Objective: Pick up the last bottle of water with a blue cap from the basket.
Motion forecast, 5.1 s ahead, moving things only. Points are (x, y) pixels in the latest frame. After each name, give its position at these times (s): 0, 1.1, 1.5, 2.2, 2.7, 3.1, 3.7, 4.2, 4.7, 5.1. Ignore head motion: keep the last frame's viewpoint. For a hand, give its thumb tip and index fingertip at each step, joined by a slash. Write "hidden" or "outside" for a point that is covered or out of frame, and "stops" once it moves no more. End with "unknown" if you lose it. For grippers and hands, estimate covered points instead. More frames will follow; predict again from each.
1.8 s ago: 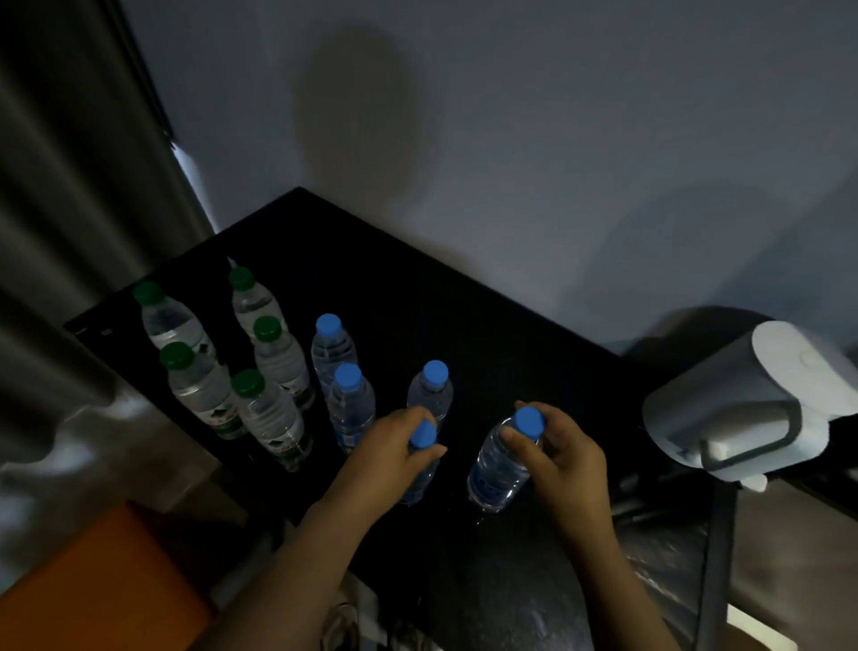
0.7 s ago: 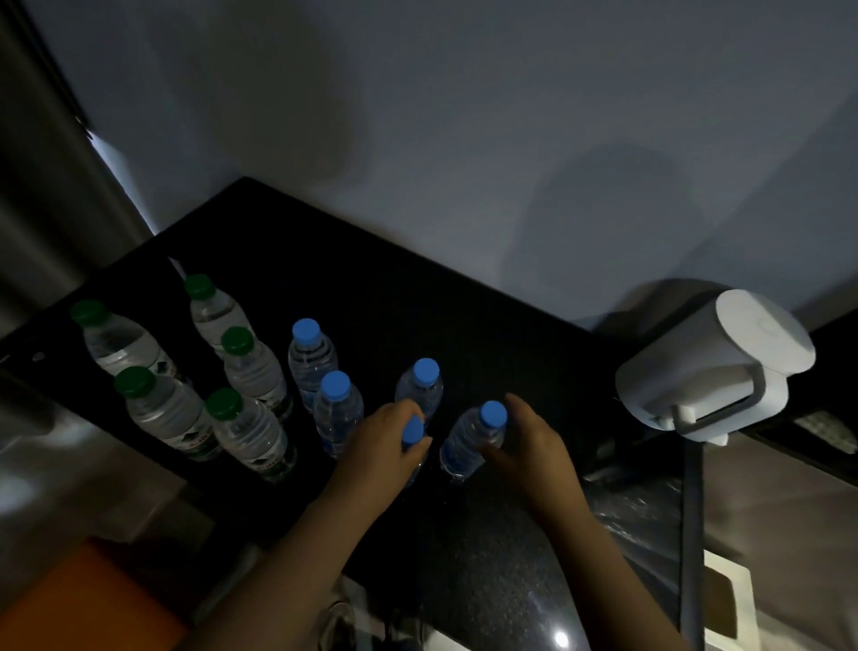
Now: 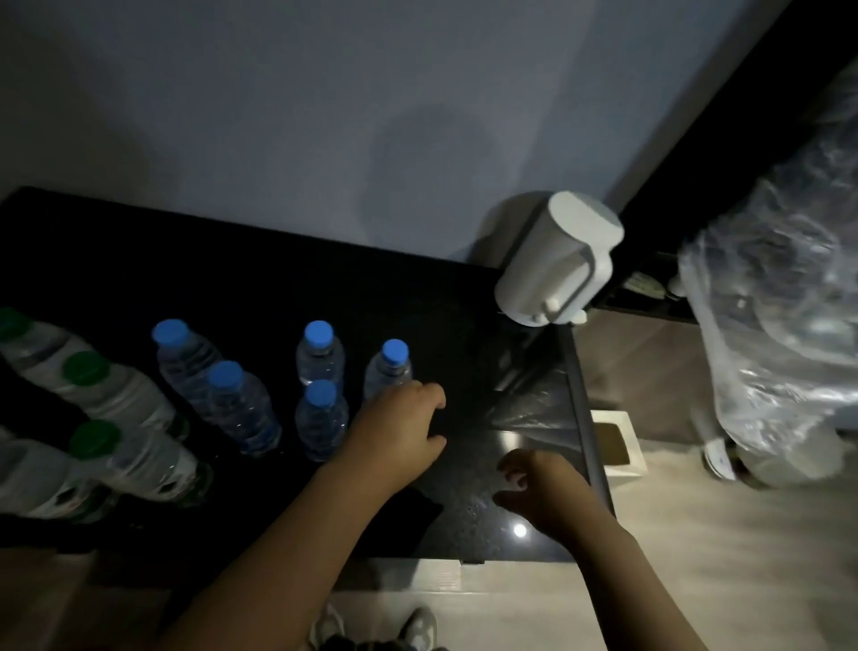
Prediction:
left hand: (450, 427)/(451, 394) outside outside outside outside outside outside outside outside outside
right hand: (492, 494)/(491, 463) outside outside outside outside outside outside outside outside outside

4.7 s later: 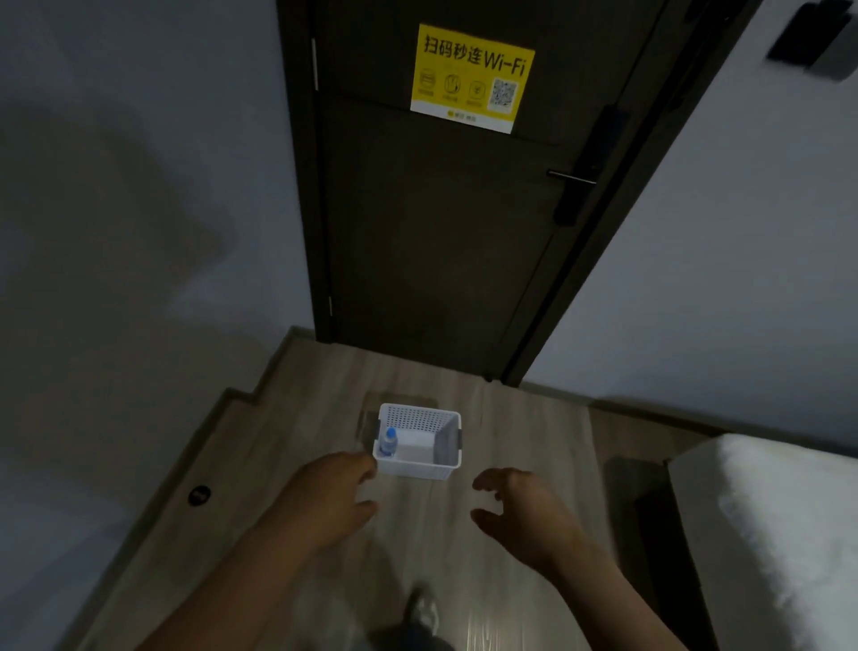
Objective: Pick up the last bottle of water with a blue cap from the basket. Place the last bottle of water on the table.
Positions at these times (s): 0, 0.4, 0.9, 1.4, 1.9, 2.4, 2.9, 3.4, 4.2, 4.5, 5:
blue-capped water bottle: (389, 442) (389, 442) (389, 442) (389, 442) (389, 442) (390, 433) (389, 390) (376, 308) (240, 230) outside hidden
left hand: (380, 498)/(377, 476) (395, 367)/(389, 365) (385, 345)/(376, 338) (365, 399)/(360, 394) (355, 430)/(349, 423) (351, 439)/(347, 433) (351, 401)/(345, 396) (341, 335)/(329, 328) (214, 325)/(166, 317) outside unknown
right hand: (469, 509)/(467, 477) (460, 386)/(458, 370) (434, 359)/(434, 350) (392, 400)/(395, 391) (388, 432)/(391, 423) (387, 431)/(392, 422) (389, 387)/(392, 375) (380, 303)/(377, 289) (208, 198)/(206, 176) outside unknown

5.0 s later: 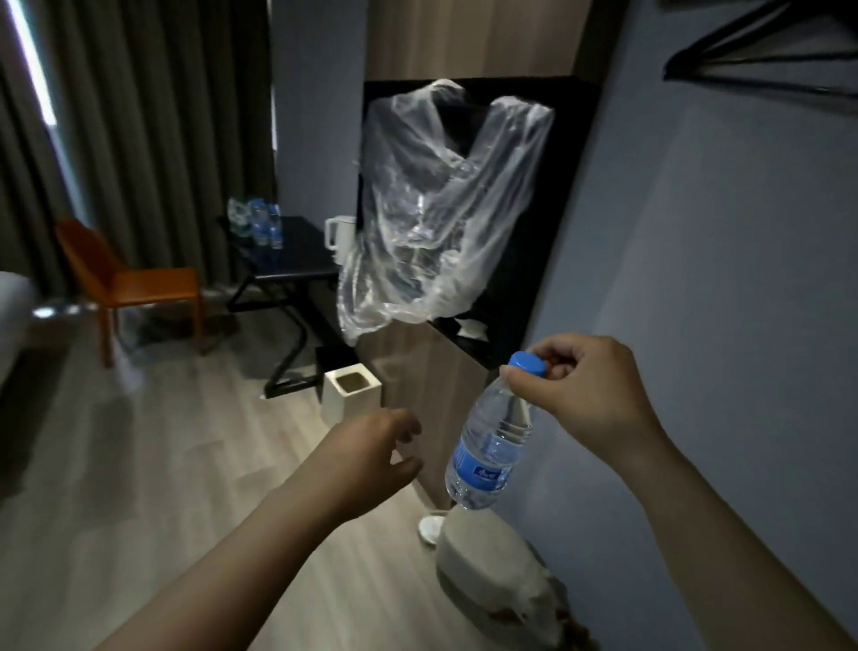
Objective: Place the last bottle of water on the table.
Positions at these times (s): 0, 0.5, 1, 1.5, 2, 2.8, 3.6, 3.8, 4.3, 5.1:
blue-capped water bottle: (492, 436) (383, 323) (313, 279) (218, 229) (201, 210) (186, 192) (194, 192) (203, 194) (212, 199) (238, 211)
left hand: (426, 455)/(426, 427) (339, 354)/(335, 337) (279, 305)/(272, 293) (197, 247)/(194, 237) (179, 220)/(177, 213) (162, 193)/(164, 188) (176, 192)/(179, 191) (182, 194)/(185, 192) (195, 198)/(199, 197) (225, 209)/(229, 210)
right hand: (502, 375)/(520, 376) (375, 280)/(387, 276) (300, 241)/(309, 239) (209, 200)/(220, 200) (193, 187)/(201, 187) (182, 178)/(190, 178) (194, 184)/(199, 184) (203, 188)/(208, 186) (213, 195)/(217, 193) (240, 210)/(241, 206)

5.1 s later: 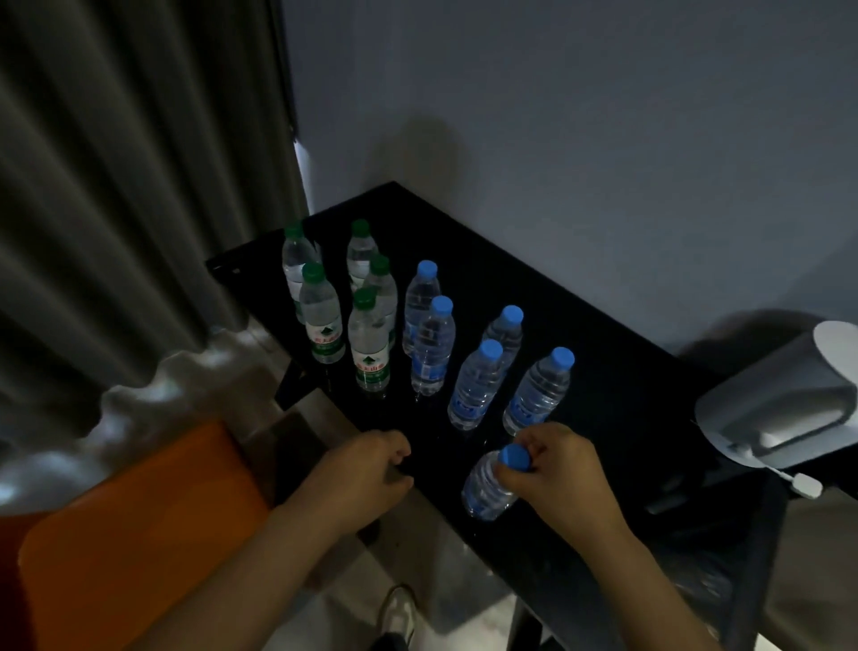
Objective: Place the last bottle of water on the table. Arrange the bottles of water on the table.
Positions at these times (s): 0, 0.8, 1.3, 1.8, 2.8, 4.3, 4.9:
blue-capped water bottle: (492, 485) (492, 442) (491, 443) (475, 446) (475, 446) (475, 446) hidden
green-capped water bottle: (320, 315) (320, 315) (320, 315) (320, 315) (320, 315) (319, 298) (338, 171)
green-capped water bottle: (369, 341) (369, 341) (369, 341) (369, 341) (369, 341) (370, 297) (407, 170)
left hand: (413, 475)/(412, 446) (432, 425)/(433, 407) (435, 417)/(437, 401) (375, 391)/(381, 375) (315, 333)/(312, 318) (319, 260)/(315, 246) (341, 89)/(332, 75)
right hand: (499, 476)/(512, 467) (492, 435)/(502, 414) (497, 435)/(506, 411) (432, 371)/(434, 357) (372, 316)/(374, 293) (356, 249)/(367, 239) (395, 74)/(406, 73)

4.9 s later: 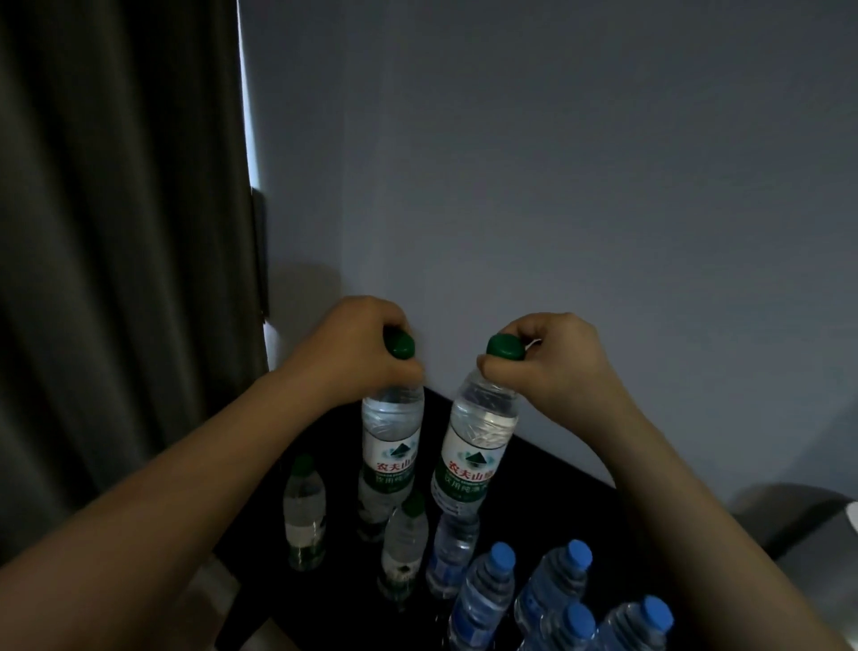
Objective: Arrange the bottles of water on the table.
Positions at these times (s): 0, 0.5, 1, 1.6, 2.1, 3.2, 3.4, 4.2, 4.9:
green-capped water bottle: (391, 430) (398, 345) (401, 317) (424, 357) (412, 362) (392, 349) stops
green-capped water bottle: (477, 432) (464, 346) (446, 324) (467, 359) (457, 363) (421, 354) (418, 350) stops
left hand: (418, 370)/(405, 354) (416, 290)/(409, 279) (414, 280)/(409, 270) (434, 321)/(430, 314) (420, 330)/(421, 324) (397, 323)/(399, 317) stops
right hand: (482, 361)/(493, 361) (467, 283)/(480, 284) (452, 278)/(462, 277) (469, 319)/(477, 317) (459, 331)/(466, 331) (424, 327)/(430, 326) (420, 323)/(425, 323) (413, 327)/(420, 328) (416, 326)/(431, 319)

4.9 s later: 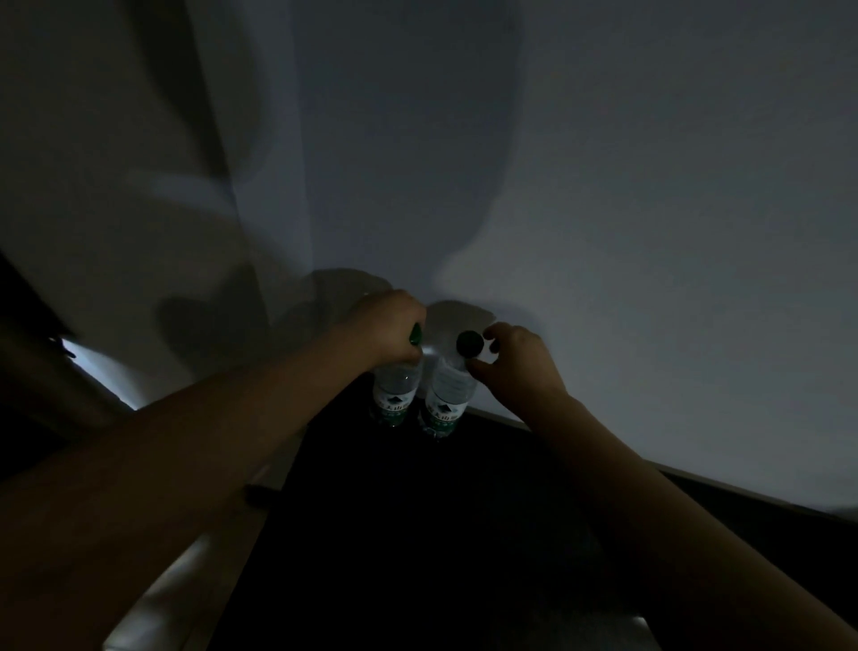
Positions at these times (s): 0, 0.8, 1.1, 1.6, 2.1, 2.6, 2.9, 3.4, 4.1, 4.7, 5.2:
green-capped water bottle: (395, 385) (394, 367) stops
green-capped water bottle: hidden outside outside outside outside outside outside outside (484, 547) (489, 423) (489, 394)
green-capped water bottle: outside outside outside outside outside outside outside outside outside (632, 540) (608, 492)
left hand: (419, 352)/(410, 339) (441, 417)/(442, 391) (482, 560)/(473, 520) outside outside outside outside outside outside/(529, 592) (561, 479)/(550, 411) (541, 426)/(538, 366)
right hand: (467, 359)/(486, 326) (506, 437)/(520, 400) (559, 564)/(568, 531) outside outside outside outside outside outside (679, 520)/(688, 507) (645, 465)/(648, 451)

